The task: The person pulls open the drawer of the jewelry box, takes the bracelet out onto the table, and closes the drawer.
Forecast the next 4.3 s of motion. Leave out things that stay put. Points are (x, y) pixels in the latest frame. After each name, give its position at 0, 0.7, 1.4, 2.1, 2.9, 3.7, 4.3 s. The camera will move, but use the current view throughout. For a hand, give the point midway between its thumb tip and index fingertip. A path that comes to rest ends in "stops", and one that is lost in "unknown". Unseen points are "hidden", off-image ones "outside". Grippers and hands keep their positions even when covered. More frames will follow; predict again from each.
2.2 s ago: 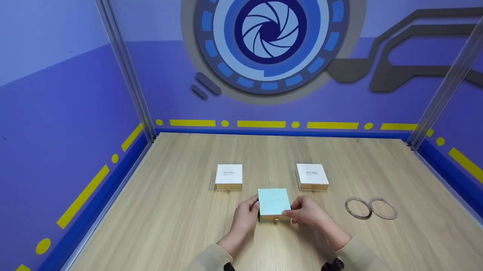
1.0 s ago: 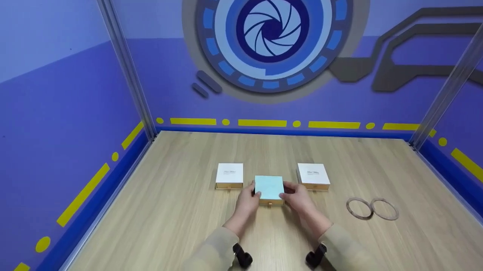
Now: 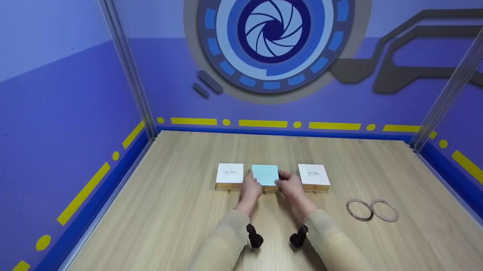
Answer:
white jewelry box with drawer: (314, 177) (314, 177) (312, 177) (311, 180) (308, 186) (302, 198) (295, 206)
left hand: (255, 177) (272, 162) (303, 175) (303, 178) (299, 184) (292, 196) (285, 203)
right hand: (280, 179) (291, 167) (329, 170) (325, 179) (322, 186) (315, 197) (308, 204)

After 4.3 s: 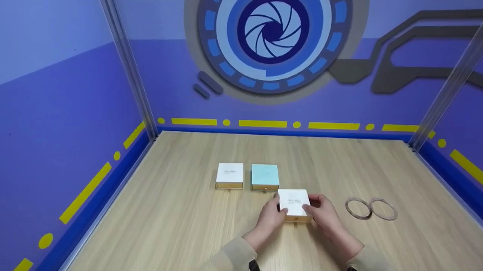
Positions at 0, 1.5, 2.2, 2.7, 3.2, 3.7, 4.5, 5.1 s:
white jewelry box with drawer: (294, 205) (286, 212) (286, 213) (286, 216) (286, 215) (284, 214) (284, 206) (284, 207)
left hand: (285, 202) (275, 208) (277, 207) (278, 208) (278, 208) (277, 207) (274, 202) (274, 202)
right hand: (307, 203) (298, 209) (296, 206) (301, 206) (307, 219) (301, 215) (298, 207) (298, 207)

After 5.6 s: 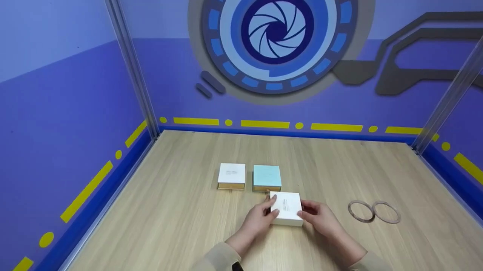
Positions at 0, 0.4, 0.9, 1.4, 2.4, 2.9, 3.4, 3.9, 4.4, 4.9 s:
right hand: (300, 209) (300, 209) (304, 207) (304, 208) (305, 211) (306, 210) (307, 210) (308, 211) stops

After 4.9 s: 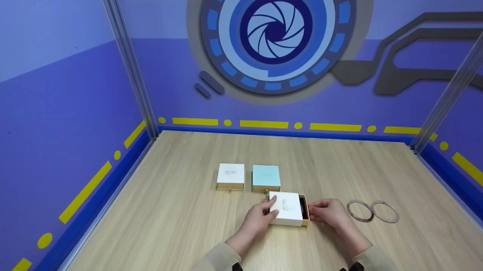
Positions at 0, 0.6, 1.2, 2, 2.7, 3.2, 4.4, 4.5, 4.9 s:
right hand: (310, 212) (314, 212) (318, 213) (321, 214) (323, 215) (325, 215) (328, 215) stops

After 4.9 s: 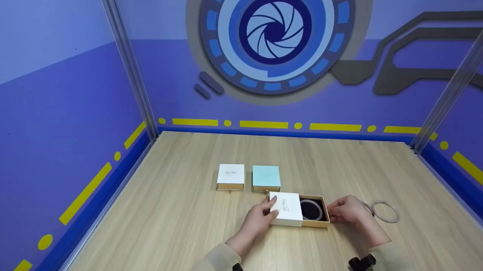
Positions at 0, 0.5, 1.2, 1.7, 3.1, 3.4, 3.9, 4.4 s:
right hand: (329, 215) (330, 215) (330, 215) (333, 203) (319, 203) (320, 203) stops

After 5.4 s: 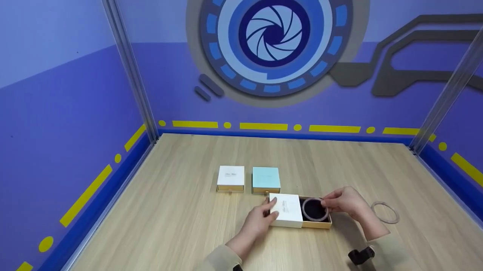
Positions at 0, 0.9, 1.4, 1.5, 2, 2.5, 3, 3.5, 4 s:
pale purple bangle bracelet: (315, 209) (328, 206) (336, 205) (338, 205) (347, 204) (358, 204) (370, 205) (384, 206) (398, 207)
right hand: (324, 206) (338, 204) (345, 203) (347, 203) (358, 203) (367, 205) (380, 206) (397, 208) (413, 210)

